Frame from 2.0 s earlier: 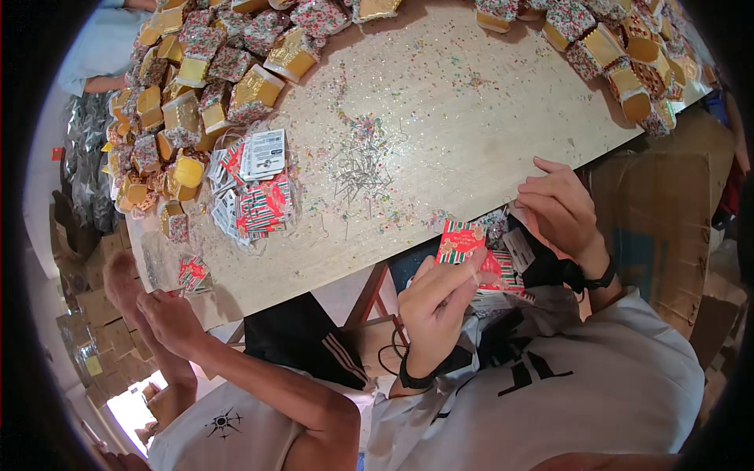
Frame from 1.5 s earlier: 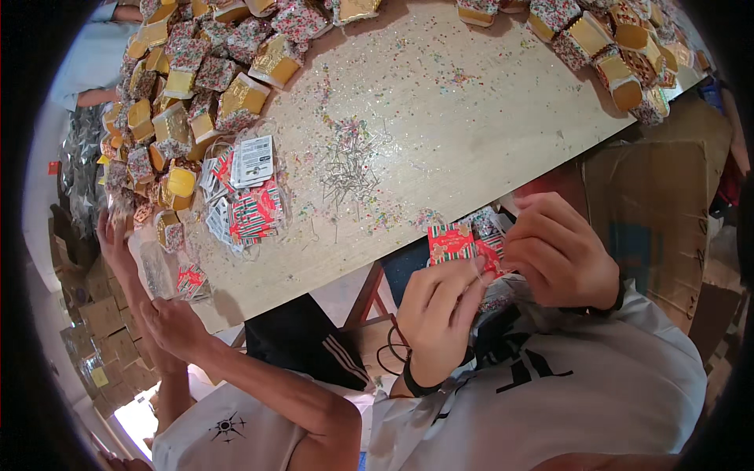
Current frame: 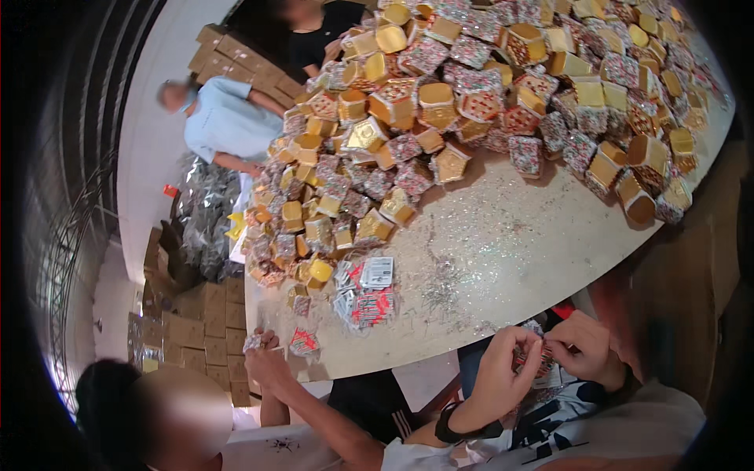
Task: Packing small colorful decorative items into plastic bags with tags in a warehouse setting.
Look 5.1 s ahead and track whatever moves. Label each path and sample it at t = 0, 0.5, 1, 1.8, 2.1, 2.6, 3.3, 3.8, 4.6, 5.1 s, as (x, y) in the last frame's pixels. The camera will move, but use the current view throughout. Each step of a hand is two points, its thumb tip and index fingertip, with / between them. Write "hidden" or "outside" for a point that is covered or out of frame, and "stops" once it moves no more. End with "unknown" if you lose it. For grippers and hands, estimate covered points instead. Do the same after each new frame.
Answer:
gingerbread house ornament with sprinkle roof: (525, 157) (521, 167) (516, 180) (498, 355) (495, 353) (492, 353) (589, 329) (582, 333) (736, 296) hidden
bunch of tagged gingerbread house ornaments: (540, 357) (540, 357) (540, 357) (540, 357) (540, 357) (540, 357) (540, 357) (527, 368) (656, 378) hidden
red striped hang tag: (540, 357) (540, 348) (548, 354) hidden hidden hidden (549, 355) (558, 368) hidden hidden
left hand: (536, 342)/(531, 337) (556, 177)/(510, 134) (518, 200)/(498, 167) (500, 366)/(492, 338) (498, 366)/(493, 337) (492, 366)/(493, 339) (540, 398)/(513, 344) (513, 404)/(513, 360) (594, 469)/(647, 417) unknown
right hand: (546, 342)/(550, 334) (561, 322)/(566, 319) (572, 327)/(576, 320) (522, 369)/(524, 360) (520, 367)/(519, 356) (521, 377)/(519, 366) (579, 362)/(593, 302) (601, 306)/(571, 314) (685, 348)/(653, 346) (719, 327)/(714, 331)

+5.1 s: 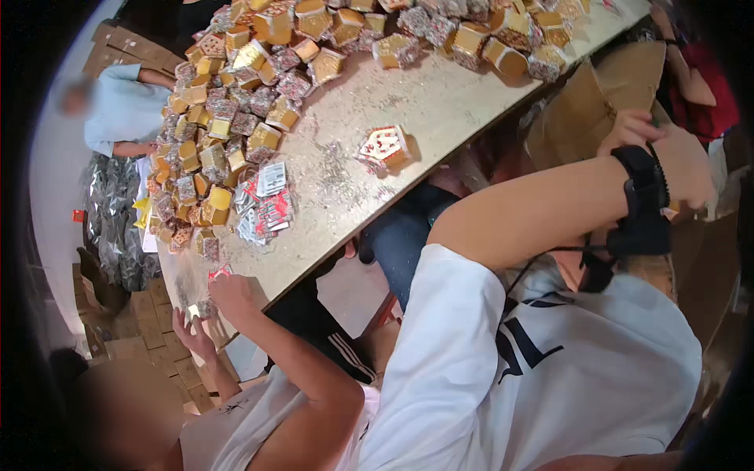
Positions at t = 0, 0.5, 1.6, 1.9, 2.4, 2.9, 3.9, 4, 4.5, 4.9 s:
gingerbread house ornament with candy-cane front: (385, 147) (385, 147) (385, 147) (385, 147) (386, 148) (382, 97) stops
bunch of red striped hang tags: (273, 212) (273, 212) (273, 212) (273, 212) (273, 212) (273, 212) (188, 176) (193, 169) (314, 159) (341, 197)
left hand: (699, 195)/(693, 180) outside (290, 175)/(319, 179) (274, 178)/(305, 187) (340, 193)/(345, 197) (376, 197)/(348, 184) (200, 184)/(196, 182) (198, 182)/(198, 177) (303, 171)/(300, 153) (325, 217)/(322, 194)
right hand: (637, 142)/(629, 134) (667, 133)/(668, 145) (426, 264)/(416, 220) (422, 276)/(404, 228) (409, 163)/(385, 125) (429, 125)/(414, 82) (459, 118)/(452, 91) (464, 120)/(457, 94) (398, 156)/(384, 99) (419, 120)/(413, 118)

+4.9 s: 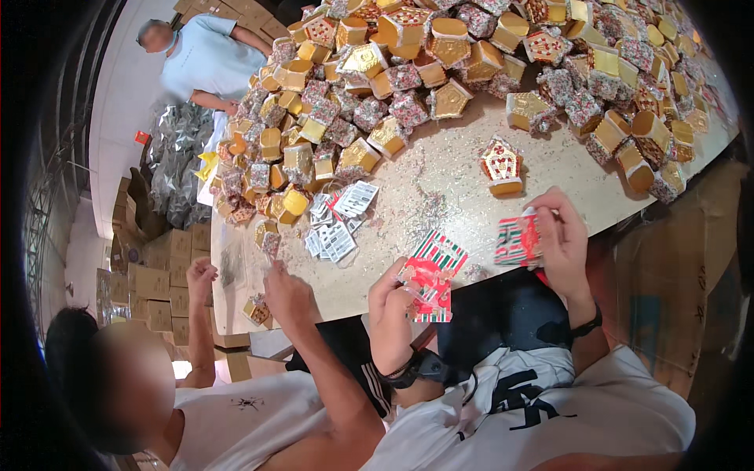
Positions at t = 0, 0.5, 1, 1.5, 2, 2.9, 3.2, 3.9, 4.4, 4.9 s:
bunch of red striped hang tags: (432, 277) (447, 273) (511, 285) (467, 335) (498, 330) (534, 291) (532, 292) (519, 295) (499, 303) (491, 304)
left hand: (406, 284)/(408, 255) (357, 273)/(372, 271) (326, 317)/(347, 326) (365, 337)/(392, 350) (483, 377)/(461, 295) (523, 318)/(512, 279) (527, 310)/(514, 283) (498, 298)/(509, 282) (501, 308)/(507, 277) (477, 298)/(497, 270)
right hand: (535, 216)/(529, 212) (555, 253)/(549, 244) (581, 263)/(577, 220) (501, 331)/(504, 317) (527, 329)/(520, 316) (542, 287)/(553, 254) (532, 295)/(550, 273) (537, 290)/(539, 270) (513, 319)/(515, 293) (516, 340)/(505, 296)

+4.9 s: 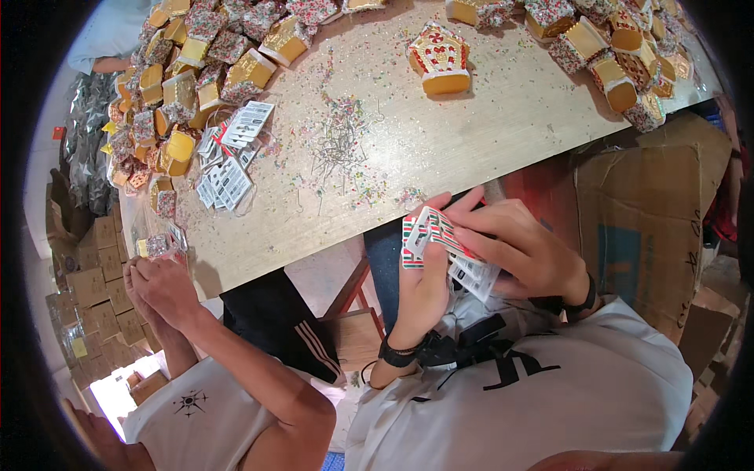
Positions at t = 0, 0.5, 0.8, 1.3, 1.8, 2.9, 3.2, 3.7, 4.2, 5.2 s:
bunch of red striped hang tags: (443, 245) (450, 254) (432, 245) (423, 246) (429, 247) (437, 304) (446, 296) (442, 289) (447, 281) hidden
left hand: (424, 238)/(445, 196) (478, 278)/(474, 200) (425, 222)/(456, 222) (424, 233)/(431, 208) (405, 219)/(433, 228) (465, 296)/(452, 284) (454, 316)/(451, 311) (449, 293)/(439, 289) (455, 298)/(443, 291) (485, 281)/(473, 278)
right hand: (480, 289)/(461, 231) (483, 272)/(473, 247) (480, 280)/(470, 261) (465, 292)/(459, 269) (450, 289)/(436, 261) (461, 289)/(446, 293) (439, 276)/(427, 272) (421, 220)/(402, 183) (430, 209)/(414, 184) (432, 172)/(431, 169)

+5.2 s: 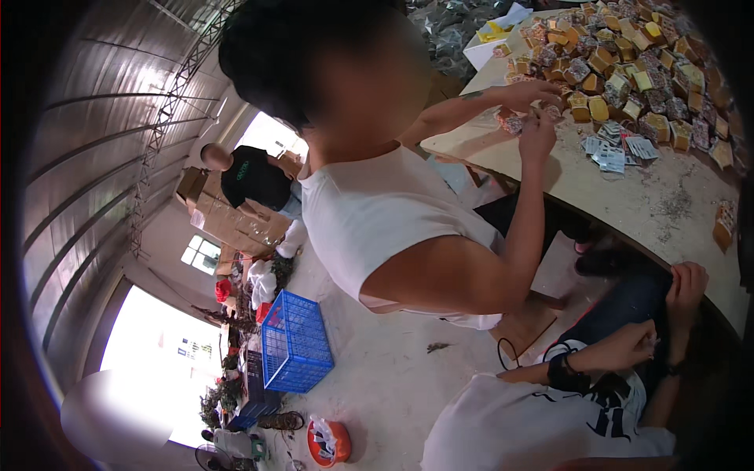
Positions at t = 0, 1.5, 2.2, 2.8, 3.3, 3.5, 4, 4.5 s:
bunch of red striped hang tags: hidden (643, 306) (649, 303) (650, 306) (649, 293) (642, 287) (644, 293) (645, 293)
left hand: (649, 348)/(647, 340) (641, 321)/(640, 307) (643, 317)/(642, 306) (643, 322)/(644, 311) (642, 300)/(640, 287) (634, 300)/(630, 278) (642, 337)/(641, 296) (646, 323)/(632, 290)
right hand: (678, 270)/(680, 267) (669, 308)/(674, 301) (657, 344)/(663, 322) (658, 342)/(664, 321) (658, 346)/(667, 320) (661, 346)/(673, 320) (653, 345)/(663, 325) (654, 328)/(652, 328)

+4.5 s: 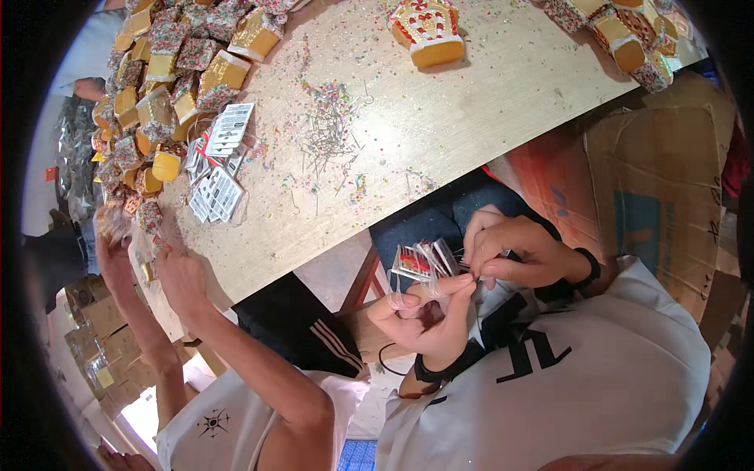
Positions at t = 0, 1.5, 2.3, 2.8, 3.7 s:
gingerbread house ornament with candy-cane front: (428, 33) (428, 33) (428, 33) (459, 124) (451, 231)
bunch of red striped hang tags: (424, 261) (454, 239) (430, 215) (492, 273) (393, 235)
red striped hang tag: (469, 261) (488, 232) (462, 173) (508, 228) (499, 229)
left hand: (465, 278)/(406, 295) (465, 263)/(416, 237) (431, 226)/(386, 221) (384, 315)/(380, 273) (479, 245)/(415, 223)
right hand: (484, 274)/(480, 277) (489, 267)/(478, 254) (447, 117)/(452, 105) (487, 173)/(485, 158) (512, 234)/(510, 226)

